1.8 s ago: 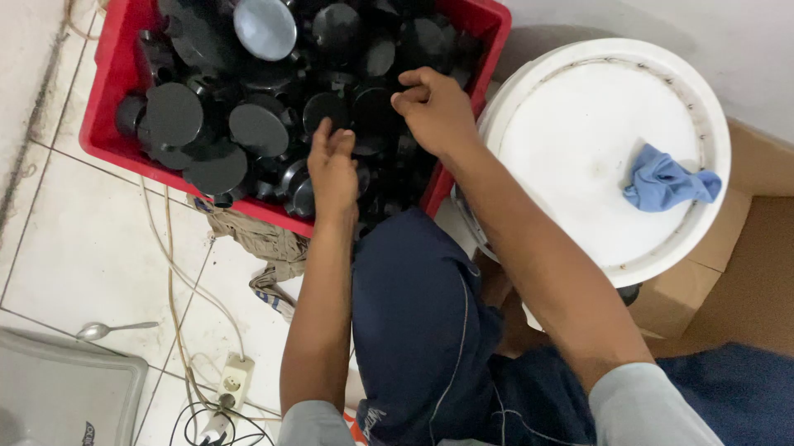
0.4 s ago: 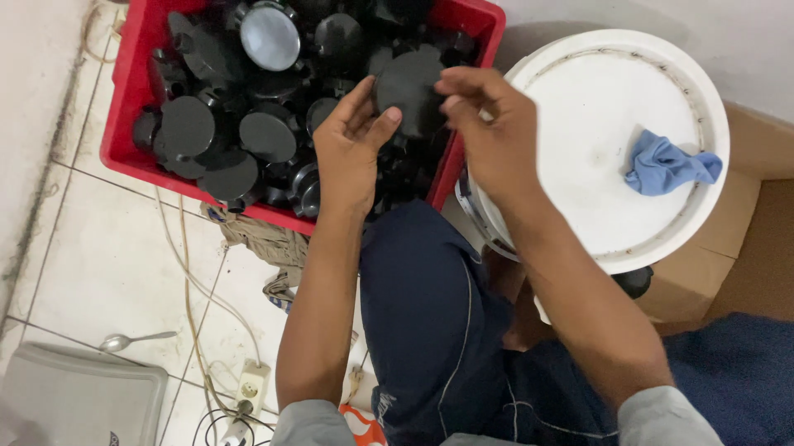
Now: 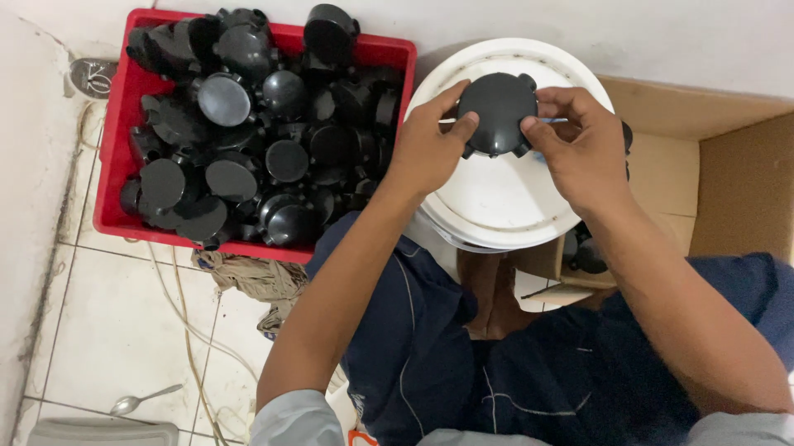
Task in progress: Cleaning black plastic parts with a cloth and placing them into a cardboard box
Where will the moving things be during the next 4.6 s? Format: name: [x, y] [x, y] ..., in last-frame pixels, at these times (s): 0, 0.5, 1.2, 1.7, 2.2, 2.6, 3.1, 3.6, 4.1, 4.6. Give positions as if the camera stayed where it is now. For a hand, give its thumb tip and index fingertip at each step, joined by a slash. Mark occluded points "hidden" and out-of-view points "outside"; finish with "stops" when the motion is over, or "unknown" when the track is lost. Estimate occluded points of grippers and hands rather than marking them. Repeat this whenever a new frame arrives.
round black plastic part: [499, 113] [551, 156] [593, 136] stops
blue cloth: [543, 139] [543, 139] [563, 172] [585, 142] [558, 138] [533, 133] [567, 119] [546, 172] [538, 175] [585, 127]
left hand: [473, 116]/[470, 81] [500, 148]/[499, 118] [561, 156]/[567, 125] [609, 156]/[586, 116] [607, 120]/[603, 122] [534, 83]/[538, 94] [612, 141]/[610, 115] [550, 138]/[537, 113] [543, 148]/[538, 136] [598, 153]/[606, 126]
right hand: [529, 123]/[536, 97] [546, 184]/[547, 157] [605, 141]/[588, 148] [617, 129]/[630, 102] [585, 157]/[624, 88] [587, 141]/[595, 138] [600, 126]/[588, 120] [607, 131]/[604, 124] [567, 156]/[571, 150] [673, 117]/[627, 85]

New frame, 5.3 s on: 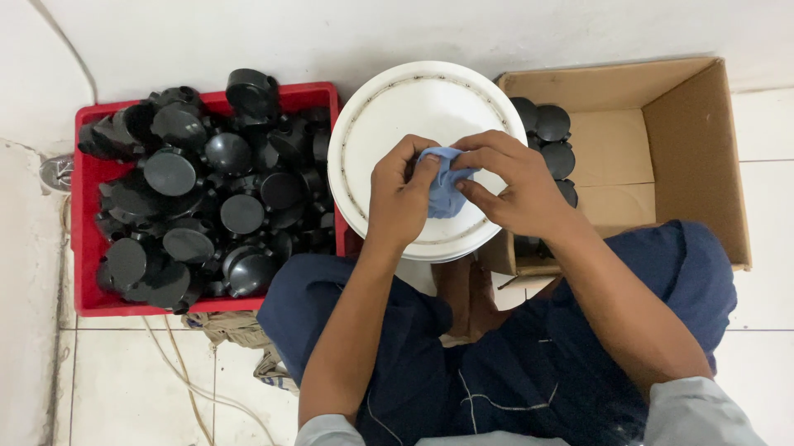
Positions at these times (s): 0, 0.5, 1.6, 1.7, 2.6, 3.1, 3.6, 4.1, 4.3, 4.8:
blue cloth: [443, 181] [440, 185] [440, 181] [443, 175] [470, 173] [476, 181] [473, 171] [472, 171] [480, 155] [471, 167]
left hand: [432, 157]/[442, 160] [422, 163]/[426, 166] [414, 149]/[438, 162] [405, 146]/[427, 166] [426, 186]/[414, 190] [405, 185]/[431, 177] [415, 178]/[414, 176] [418, 174]/[419, 170] [412, 162]/[409, 118] [419, 153]/[417, 154]
right hand: [457, 179]/[452, 168] [459, 198]/[463, 190] [453, 192]/[463, 180] [467, 186]/[477, 180] [520, 163]/[517, 164] [518, 185]/[511, 173] [519, 166]/[523, 166] [525, 162]/[524, 156] [534, 149]/[542, 137] [521, 134]/[537, 115]

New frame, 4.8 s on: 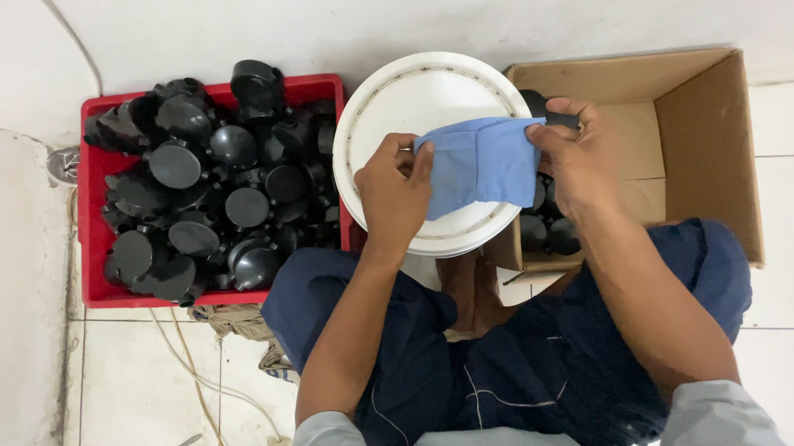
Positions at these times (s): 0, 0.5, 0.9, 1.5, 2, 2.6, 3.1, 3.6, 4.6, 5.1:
round black plastic part: [435, 164] [435, 164] [435, 164] [435, 164] [435, 164] [435, 164] [421, 169] [414, 171] [428, 173] [421, 176]
blue cloth: [479, 164] [489, 149] [479, 174] [483, 161] [493, 183] [486, 157] [501, 142] [445, 167] [450, 158] [453, 155]
left hand: [426, 149]/[424, 150] [472, 171]/[486, 141] [478, 165]/[473, 155] [486, 177]/[476, 143] [457, 174]/[465, 172] [481, 173]/[461, 177] [457, 214]/[408, 150] [455, 204]/[413, 141] [451, 208]/[428, 145] [448, 207]/[414, 138]
right hand: [531, 129]/[547, 110] [496, 153]/[528, 99] [503, 145]/[492, 140] [482, 164]/[483, 153] [500, 167]/[504, 182] [473, 173]/[473, 163] [495, 133]/[501, 126] [452, 182]/[430, 176] [460, 176]/[436, 164] [464, 171]/[441, 157]

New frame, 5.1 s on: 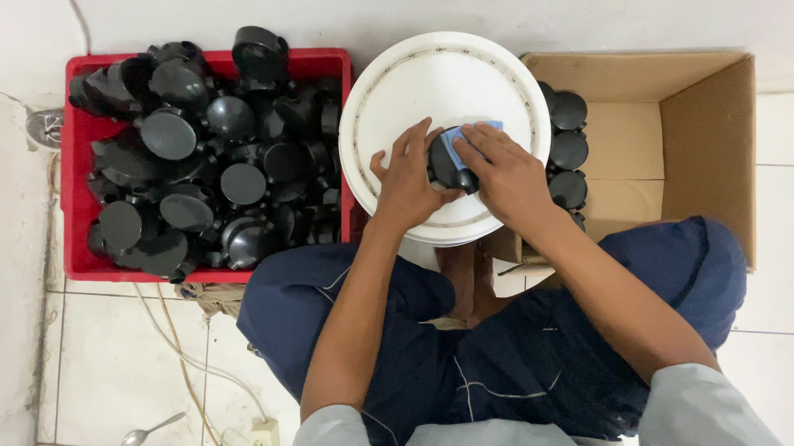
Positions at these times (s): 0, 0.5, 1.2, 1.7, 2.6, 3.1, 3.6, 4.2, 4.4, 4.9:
blue cloth: [469, 142] [477, 163] [448, 147] [461, 166] [468, 137] [471, 155] [464, 171] [453, 159] [469, 168] [451, 146]
left hand: [459, 196]/[429, 122] [459, 198]/[416, 114] stops
right hand: [479, 159]/[457, 144] [489, 180]/[465, 166] [458, 163]/[434, 153] [467, 186]/[442, 175] [477, 153]/[454, 134] [482, 173]/[459, 159] [480, 197]/[454, 185] [461, 179]/[438, 170] [477, 188]/[454, 173] [456, 168]/[434, 158]

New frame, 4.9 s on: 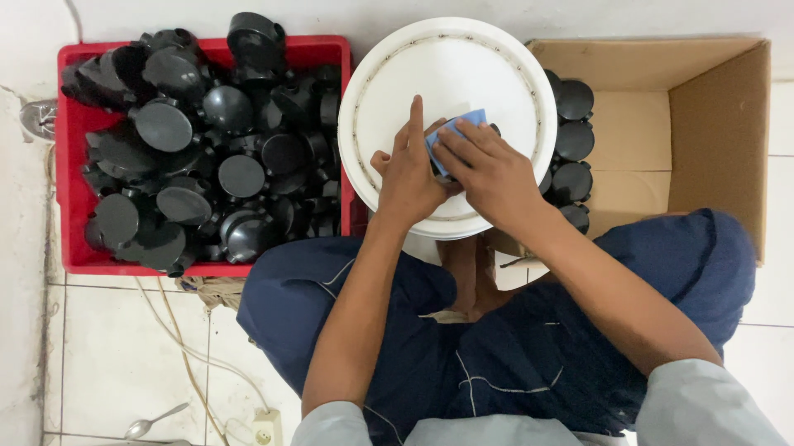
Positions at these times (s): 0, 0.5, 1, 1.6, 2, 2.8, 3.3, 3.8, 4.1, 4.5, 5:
blue cloth: [454, 136] [482, 135] [503, 166] [481, 166] [463, 126] [489, 144] [467, 129] [456, 149] [480, 132] [484, 151] [463, 159]
right hand: [459, 160]/[436, 149] [494, 152]/[469, 135] [512, 187]/[487, 167] [486, 189]/[461, 173] [469, 150]/[446, 132] [490, 161]/[472, 142] [469, 143]/[453, 129] [459, 168]/[437, 158] [482, 146]/[464, 129] [491, 167]/[469, 151] [468, 186]/[446, 175]

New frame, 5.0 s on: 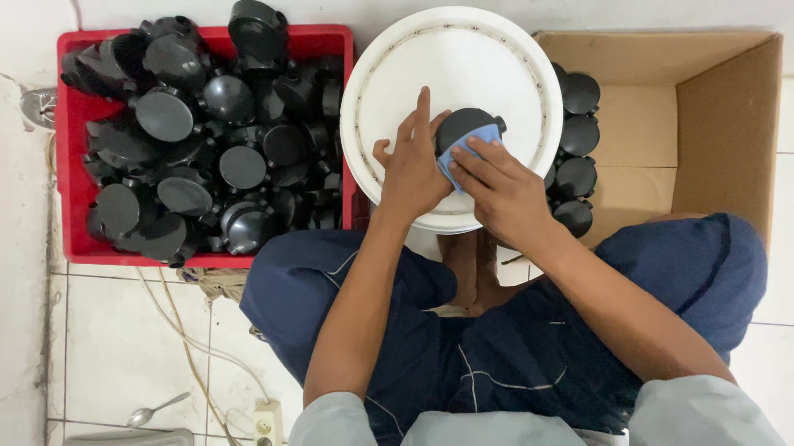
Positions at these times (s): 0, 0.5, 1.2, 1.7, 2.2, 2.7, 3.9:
blue cloth: [468, 152] [461, 121] [489, 126] [460, 126] [470, 152] [469, 151] [466, 116]
left hand: [458, 172]/[421, 93] [466, 180]/[423, 94] [471, 182]/[424, 90] [447, 176]/[424, 93] [456, 171]/[420, 92] [455, 174]/[418, 92] [470, 178]/[420, 91]
right hand: [472, 180]/[450, 168] [466, 142]/[444, 130] [496, 146]/[475, 124] [475, 146]/[444, 131] [474, 174]/[450, 159] [476, 177]/[452, 163] [483, 136]/[450, 118]

